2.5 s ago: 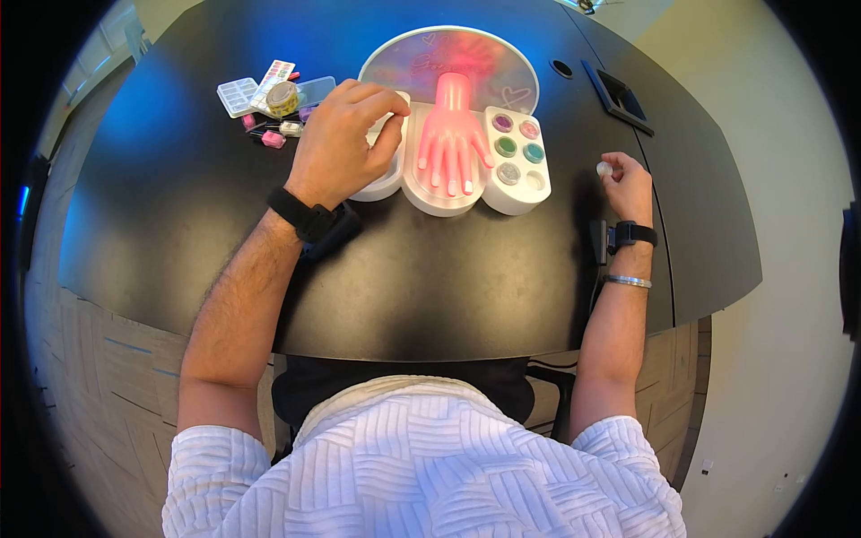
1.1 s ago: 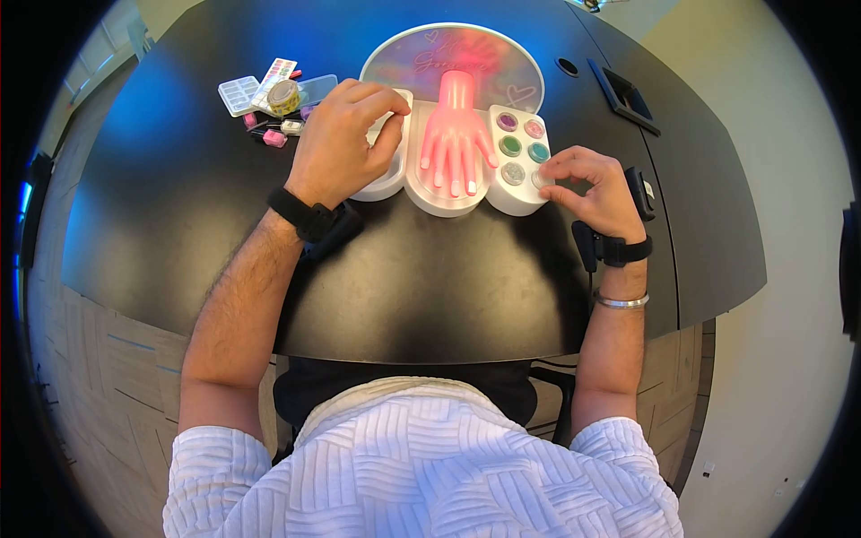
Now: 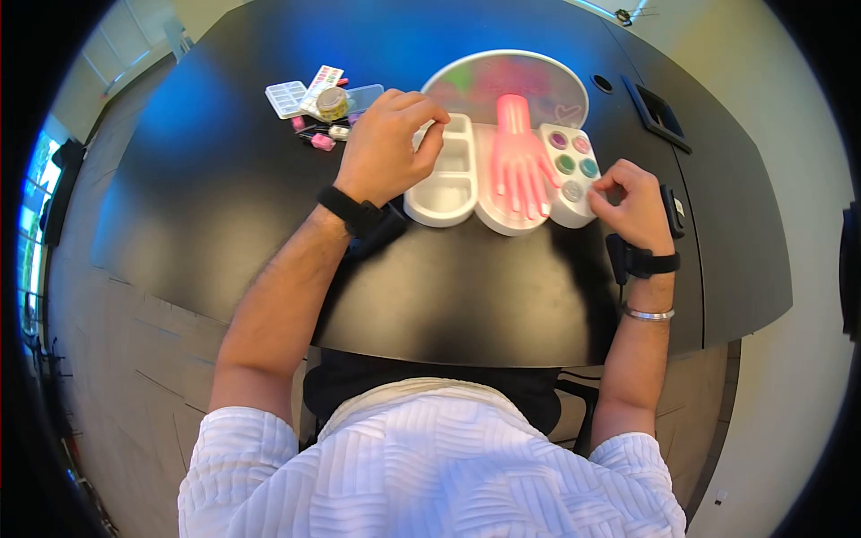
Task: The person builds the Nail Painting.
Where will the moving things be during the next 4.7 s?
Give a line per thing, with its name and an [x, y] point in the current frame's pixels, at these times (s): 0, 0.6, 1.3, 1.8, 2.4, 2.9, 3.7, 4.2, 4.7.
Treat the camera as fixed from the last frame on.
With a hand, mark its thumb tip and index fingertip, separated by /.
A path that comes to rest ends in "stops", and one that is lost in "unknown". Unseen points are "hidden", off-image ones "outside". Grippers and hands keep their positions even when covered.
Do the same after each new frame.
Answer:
round clear jar with gold contents: [332, 102] [335, 106] [328, 106] [341, 81] [445, 134] [444, 141] stops
left hand: [436, 120]/[438, 117] [345, 108]/[340, 85] [334, 103]/[334, 85] [353, 84]/[350, 64] [450, 146]/[453, 121] [452, 156]/[457, 126] [374, 99]/[366, 83] [361, 116]/[342, 91] [360, 122]/[341, 99]
right hand: [594, 190]/[603, 188] [593, 174]/[605, 179] [633, 150]/[636, 163] stops

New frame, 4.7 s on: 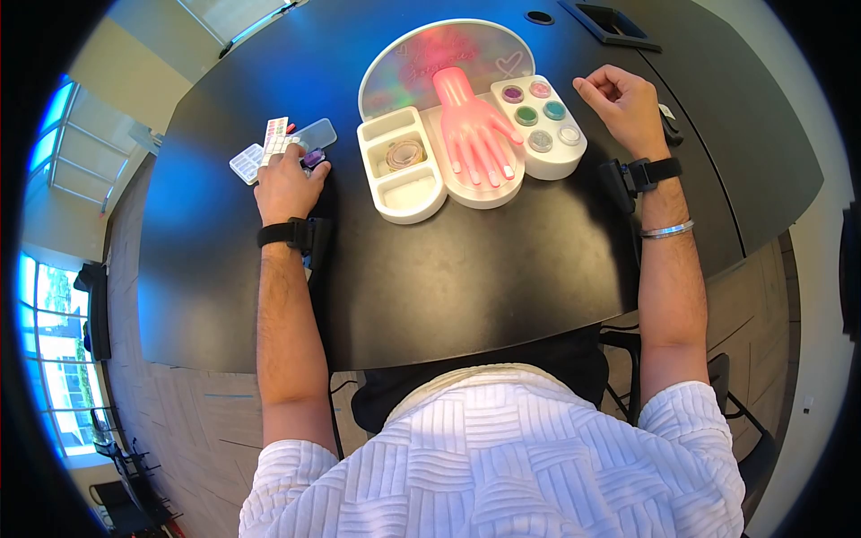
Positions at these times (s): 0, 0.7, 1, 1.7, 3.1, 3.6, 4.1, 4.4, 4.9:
left hand: [324, 164]/[299, 150] [319, 160]/[299, 150] [258, 162]/[250, 164] [275, 185]/[266, 185] [329, 157]/[327, 142] [306, 164]/[294, 151] [324, 159]/[306, 139] [323, 159]/[309, 148] [318, 170]/[308, 154]

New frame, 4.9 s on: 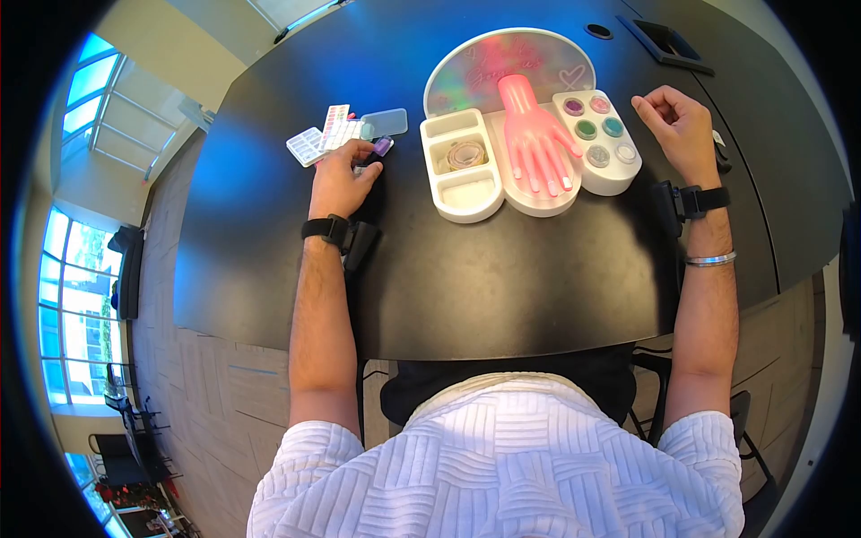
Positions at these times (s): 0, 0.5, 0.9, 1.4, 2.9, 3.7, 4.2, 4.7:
clear compartment case: [305, 147] [305, 147] [305, 147] [305, 147] [294, 121] [470, 98] [463, 100] [447, 115]
purple nail polish bottle: [381, 148] [380, 145] [381, 146] [388, 150] [400, 157] stops
left hand: [378, 162]/[369, 145] [368, 150]/[364, 135] [369, 142]/[367, 124] [377, 146]/[379, 127] [289, 139]/[282, 137] [440, 75]/[443, 57] [436, 79]/[444, 67] [343, 95]/[333, 93]

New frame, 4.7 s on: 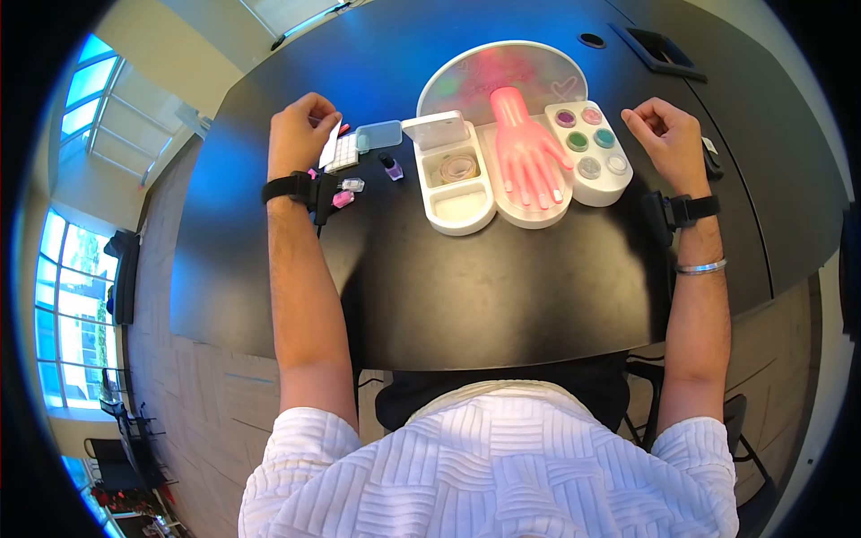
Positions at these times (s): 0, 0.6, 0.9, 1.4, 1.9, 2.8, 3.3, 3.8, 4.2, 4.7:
clear box of white nail tips: [344, 152] [347, 146] [345, 146] [343, 145] [332, 132] [393, 122] [437, 118] [436, 108] [437, 109] [428, 112]
left hand: [337, 107]/[328, 105] [364, 160]/[340, 137] [361, 159]/[335, 138] [353, 162]/[331, 134] [320, 135]/[318, 123] [399, 149]/[393, 96] [427, 121]/[426, 113] [436, 121]/[425, 112] [430, 118]/[432, 117] [373, 99]/[371, 97]

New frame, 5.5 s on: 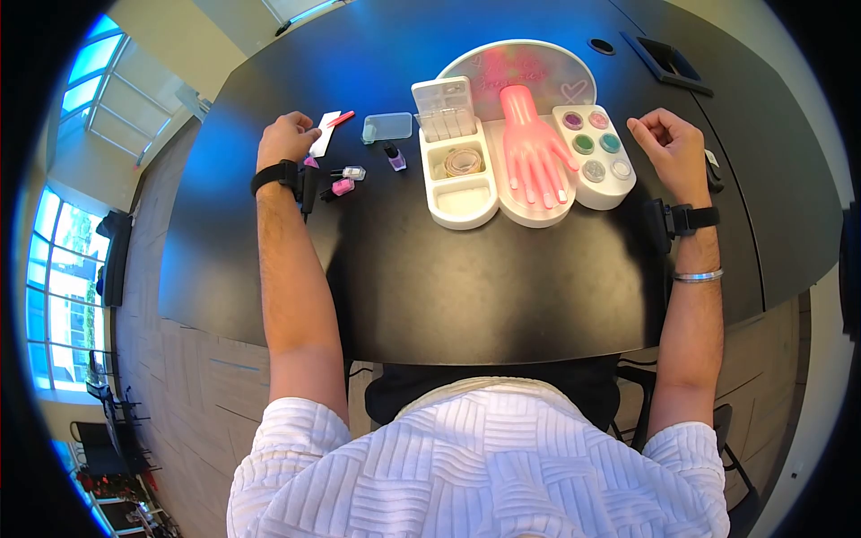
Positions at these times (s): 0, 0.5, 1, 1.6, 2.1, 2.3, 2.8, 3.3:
nail sticker sheet: [324, 133] [330, 129] [338, 129] [323, 62] [370, 60] [387, 55] [438, 81] [440, 100]
left hand: [317, 129]/[307, 122] [332, 146]/[315, 139] [336, 144]/[324, 129] [334, 75]/[312, 58] [371, 65]/[370, 50] [390, 66]/[389, 38] [430, 85]/[438, 42] [426, 86]/[430, 75]

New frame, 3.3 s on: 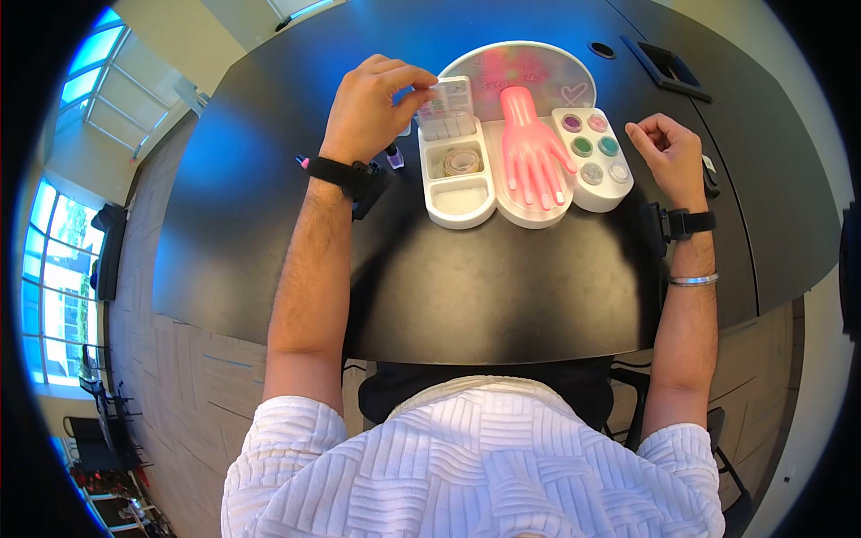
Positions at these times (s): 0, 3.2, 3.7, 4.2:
left hand: [427, 84]/[432, 73] [390, 124]/[389, 110] [347, 119]/[343, 105] [323, 122]/[316, 107]

